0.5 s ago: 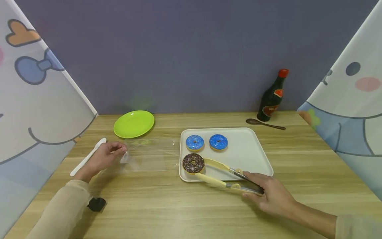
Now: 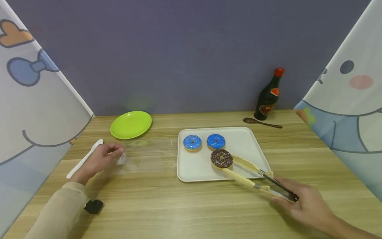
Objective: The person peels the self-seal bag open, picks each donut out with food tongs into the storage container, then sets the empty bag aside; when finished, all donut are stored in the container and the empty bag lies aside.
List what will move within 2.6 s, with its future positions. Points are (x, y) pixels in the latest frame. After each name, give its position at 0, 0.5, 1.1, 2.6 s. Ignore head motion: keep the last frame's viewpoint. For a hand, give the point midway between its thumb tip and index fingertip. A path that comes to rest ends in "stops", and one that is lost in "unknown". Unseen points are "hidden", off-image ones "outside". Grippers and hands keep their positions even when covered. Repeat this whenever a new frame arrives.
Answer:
chocolate sprinkled donut: (221, 159) (242, 145) (241, 140) (241, 141)
yellow-tipped food tongs: (258, 180) (276, 168) (271, 160) (299, 162)
left hand: (118, 152) (118, 153) (117, 154) (122, 161)
right hand: (275, 193) (295, 183) (290, 170) (313, 177)

